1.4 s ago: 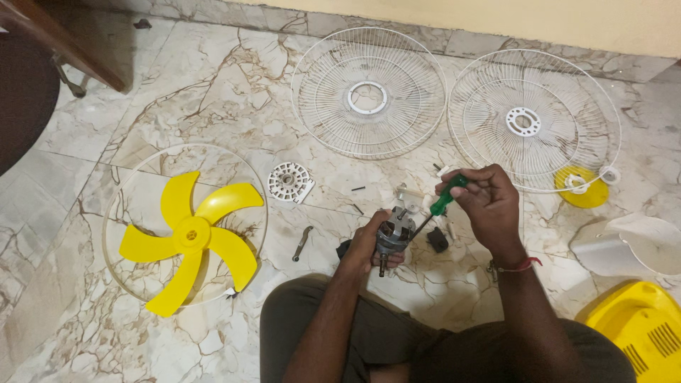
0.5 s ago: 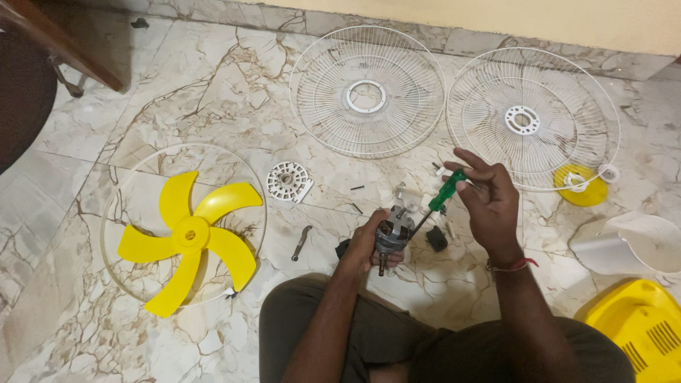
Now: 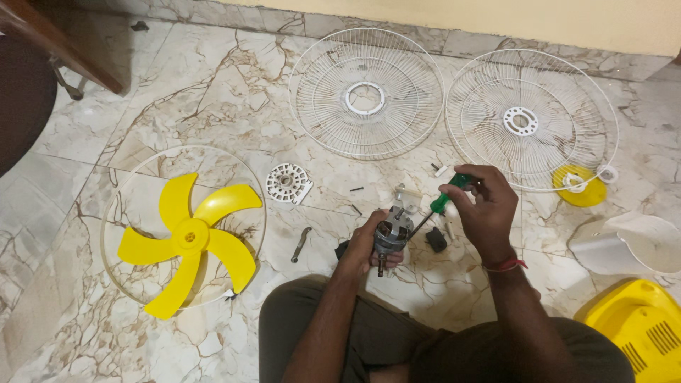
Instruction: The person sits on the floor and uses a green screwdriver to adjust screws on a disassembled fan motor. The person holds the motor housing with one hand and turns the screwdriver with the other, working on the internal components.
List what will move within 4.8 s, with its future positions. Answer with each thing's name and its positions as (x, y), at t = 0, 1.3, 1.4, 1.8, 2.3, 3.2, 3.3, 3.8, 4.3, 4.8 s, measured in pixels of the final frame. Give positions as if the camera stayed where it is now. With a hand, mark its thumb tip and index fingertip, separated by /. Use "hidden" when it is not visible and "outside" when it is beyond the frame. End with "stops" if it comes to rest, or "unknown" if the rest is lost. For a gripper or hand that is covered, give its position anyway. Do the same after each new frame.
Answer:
right hand: (445, 189)/(459, 167) (447, 190)/(457, 168) (449, 188)/(457, 168) (453, 186)/(456, 164) (455, 185)/(453, 160) (451, 184)/(446, 160) (447, 185)/(446, 163) (454, 184)/(450, 159) (450, 185)/(453, 163) (447, 190)/(457, 172)

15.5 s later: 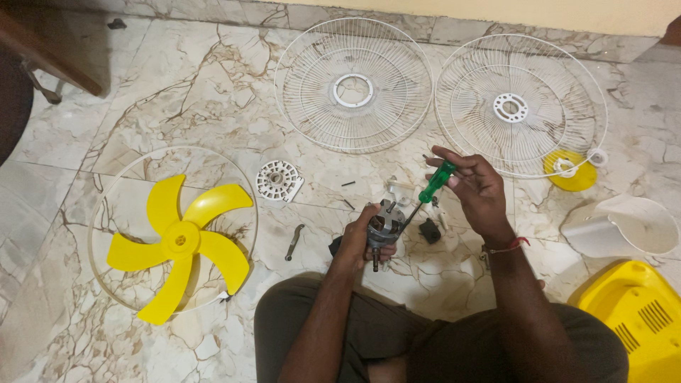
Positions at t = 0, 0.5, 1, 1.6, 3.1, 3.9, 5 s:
right hand: (452, 180)/(450, 162) (446, 181)/(449, 164) (448, 183)/(451, 165) (451, 181)/(453, 165) (454, 180)/(449, 167) (452, 190)/(450, 173) (456, 191)/(452, 177)

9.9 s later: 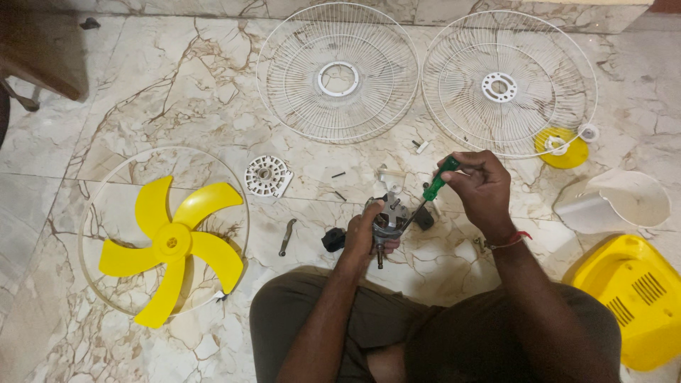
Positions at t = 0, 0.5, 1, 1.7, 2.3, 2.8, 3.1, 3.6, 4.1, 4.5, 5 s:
green-handled screwdriver: (429, 194) (428, 193) (428, 195) (425, 195) (424, 195) (426, 195) (427, 199) (424, 199) (426, 205) (424, 206) (423, 215)
metal fan motor: (388, 219) (388, 218) (388, 220) (386, 218) (386, 218) (381, 216) (379, 216) (371, 212) (371, 212) (367, 208) (363, 207)
left hand: (379, 201)/(393, 223) (380, 201)/(395, 223) (379, 200)/(393, 223) (378, 202)/(391, 223) (378, 201)/(391, 223) (374, 200)/(386, 219) (375, 202)/(385, 219) (371, 199)/(371, 214) (375, 201)/(364, 211) (372, 199)/(360, 208) (371, 199)/(354, 202)
right hand: (447, 177)/(455, 160) (453, 174)/(453, 160) (444, 179)/(454, 161) (444, 179)/(450, 161) (443, 178)/(446, 162) (446, 179)/(454, 167) (442, 186)/(452, 172) (430, 190)/(433, 179) (433, 200)/(441, 192) (433, 207)/(437, 198) (433, 223)/(431, 210)

